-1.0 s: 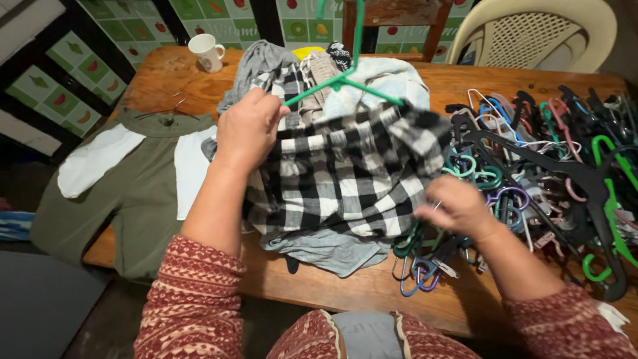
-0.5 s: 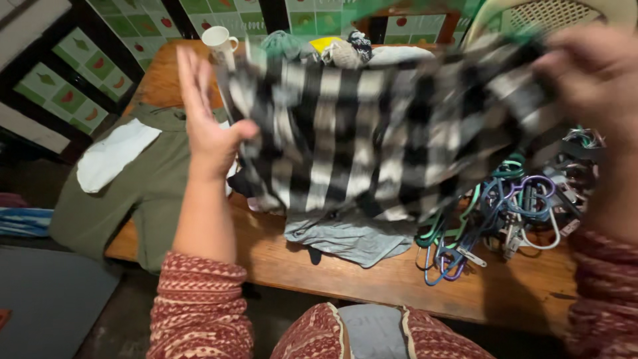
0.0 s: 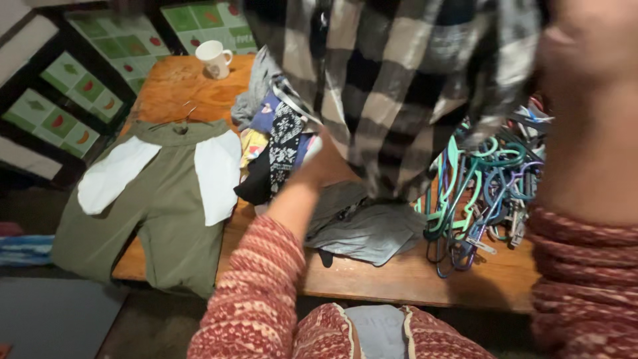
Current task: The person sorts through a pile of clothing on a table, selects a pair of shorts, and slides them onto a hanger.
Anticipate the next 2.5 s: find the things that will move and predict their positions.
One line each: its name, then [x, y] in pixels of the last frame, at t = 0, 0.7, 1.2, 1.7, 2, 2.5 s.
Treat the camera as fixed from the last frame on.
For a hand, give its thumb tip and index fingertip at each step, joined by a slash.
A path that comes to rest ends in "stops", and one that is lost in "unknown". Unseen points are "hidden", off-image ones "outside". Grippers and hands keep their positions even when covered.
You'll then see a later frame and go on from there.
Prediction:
black-and-white checked pants: [399, 85] [422, 124] [419, 142] [425, 133] [380, 160] [127, 309]
green plastic hanger: [454, 21] [529, 23] [529, 31] [606, 10] [452, 16] [58, 184]
left hand: [366, 189]/[326, 135] [337, 203]/[336, 173] [242, 215]/[243, 209] [320, 218]/[288, 165] [385, 288]/[376, 253] outside
right hand: outside [526, 106]/[528, 111] [542, 106]/[545, 107] [591, 65]/[595, 57] [482, 69]/[482, 65] [197, 234]/[188, 230]

